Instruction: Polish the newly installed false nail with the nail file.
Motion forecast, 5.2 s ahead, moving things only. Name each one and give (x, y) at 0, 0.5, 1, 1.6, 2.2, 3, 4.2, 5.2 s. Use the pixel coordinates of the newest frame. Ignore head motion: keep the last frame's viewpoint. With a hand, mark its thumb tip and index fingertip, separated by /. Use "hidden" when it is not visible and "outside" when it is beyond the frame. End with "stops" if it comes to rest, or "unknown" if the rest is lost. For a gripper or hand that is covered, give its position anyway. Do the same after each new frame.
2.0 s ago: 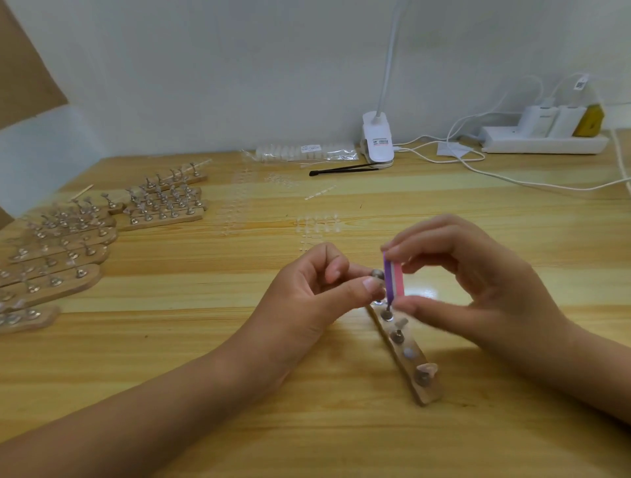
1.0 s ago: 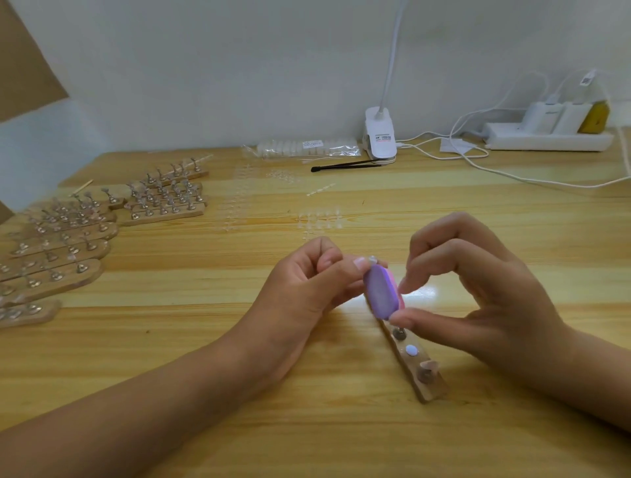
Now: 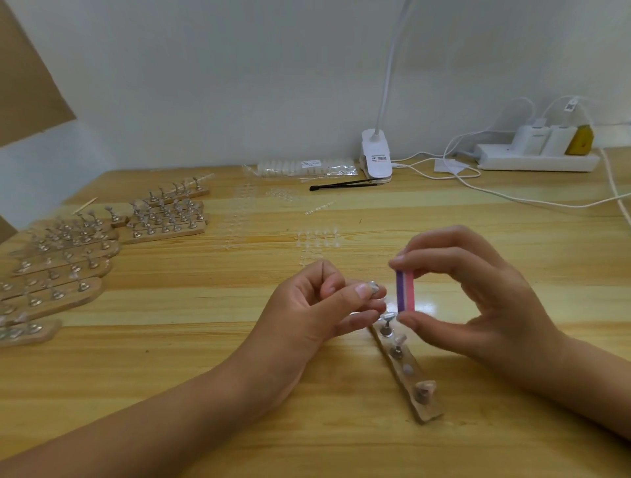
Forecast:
purple and pink nail buffer: (405, 291) (395, 319) (398, 314) (393, 320) (401, 328) (401, 306) (402, 316) (420, 263)
metal stand with clear false nail: (374, 287) (379, 291) (382, 297) (377, 290) (387, 301) (387, 301) (390, 310) (417, 351)
left hand: (372, 289)/(331, 297) (375, 298)/(340, 308) (382, 307)/(352, 316) (374, 293)/(337, 305) (382, 308)/(347, 319) (385, 310)/(348, 320) (386, 319)/(347, 326) (416, 355)/(421, 339)
right hand: (398, 311)/(392, 261) (392, 342)/(396, 295) (399, 336)/(401, 291) (391, 340)/(396, 297) (394, 349)/(405, 303) (394, 333)/(403, 295) (391, 335)/(401, 295) (419, 269)/(418, 248)

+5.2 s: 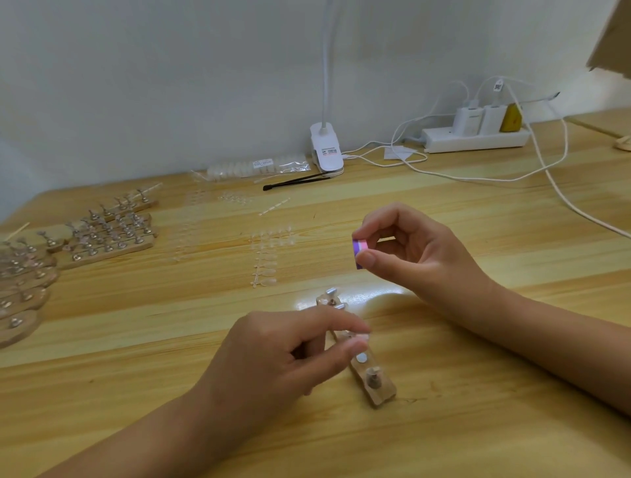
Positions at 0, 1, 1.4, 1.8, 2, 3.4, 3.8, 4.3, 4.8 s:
purple and pink nail buffer: (360, 251) (359, 250) (359, 246) (359, 247) (363, 241) (345, 307) (337, 314) (341, 312) (343, 301)
metal stand with clear false nail: (362, 338) (359, 356) stops
metal stand with clear false nail: (374, 377) hidden hidden hidden (330, 304) (314, 284) stops
right hand: (357, 258)/(358, 237) (357, 256)/(357, 238) (355, 254)/(355, 235) (356, 255)/(356, 236) (361, 249)/(358, 234) (334, 317)/(326, 273) (330, 333)/(312, 292) (337, 325)/(315, 285) (335, 308)/(316, 284)

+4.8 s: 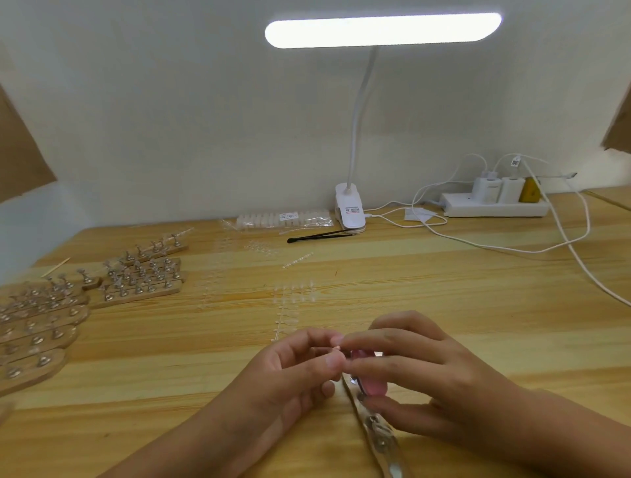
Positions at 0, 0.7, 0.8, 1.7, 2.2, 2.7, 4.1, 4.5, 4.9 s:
purple and pink nail buffer: (368, 375) (375, 358) (377, 346) (365, 375) (366, 375) (368, 360) (367, 373) (375, 324) (375, 323)
metal stand with clear false nail: (341, 352) (345, 349) (345, 348) (350, 362) (352, 365) (354, 369) (353, 375) (363, 383) (351, 361)
left hand: (349, 374)/(354, 347) (341, 351)/(351, 340) (341, 345)/(353, 339) (347, 365)/(364, 361) (349, 366)/(361, 357) (356, 358)/(364, 355) (353, 372)/(362, 364) (368, 387)/(369, 375) (347, 358)/(361, 352)
right hand: (359, 381)/(341, 354) (370, 370)/(353, 346) (374, 361)/(358, 339) (359, 395)/(352, 339) (363, 402)/(357, 343) (361, 380)/(353, 318) (363, 397)/(349, 328) (384, 339)/(356, 286) (399, 317)/(351, 296)

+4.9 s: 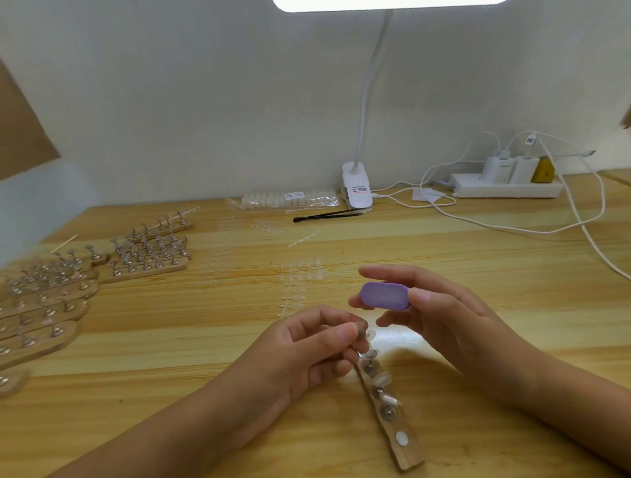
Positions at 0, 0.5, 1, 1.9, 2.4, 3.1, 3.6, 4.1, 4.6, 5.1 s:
purple and pink nail buffer: (385, 296) (406, 289) (400, 350) (388, 351) (385, 351) (385, 347) (387, 355) (385, 360) (390, 340) (390, 344)
metal stand with clear false nail: (360, 332) (351, 318) (360, 341) (364, 342) (362, 343) (362, 344) (363, 345) (363, 346) (368, 352) (366, 352)
left hand: (356, 329)/(370, 324) (350, 327)/(357, 311) (376, 358)/(365, 342) (375, 371)/(369, 337) (373, 371)/(369, 339) (375, 370)/(369, 340) (376, 373)/(369, 339) (375, 373)/(369, 340) (381, 381)/(374, 345) (380, 378)/(371, 345)
right hand: (409, 290)/(361, 270) (417, 253)/(374, 290) (400, 314)/(379, 331) (386, 327)/(375, 326) (384, 331)/(374, 325) (388, 328)/(382, 319) (384, 333)/(380, 327) (382, 336)/(380, 329) (391, 324)/(392, 319) (387, 330)/(394, 327)

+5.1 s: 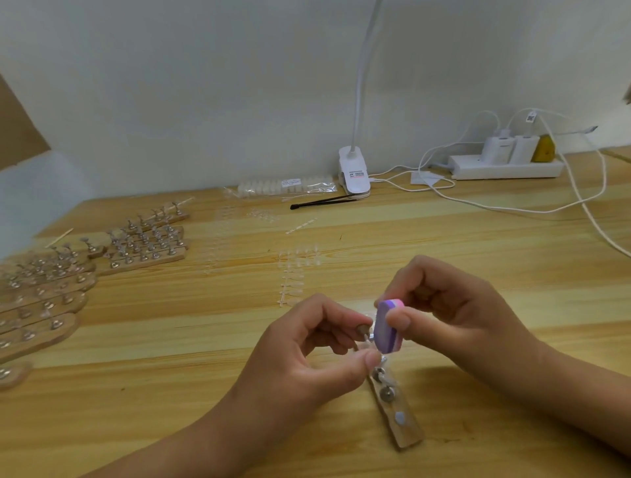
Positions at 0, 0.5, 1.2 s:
purple and pink nail buffer: (388, 325) (384, 343) (384, 332)
right hand: (385, 311)/(392, 308) (378, 324)/(380, 321) (383, 310)/(382, 311)

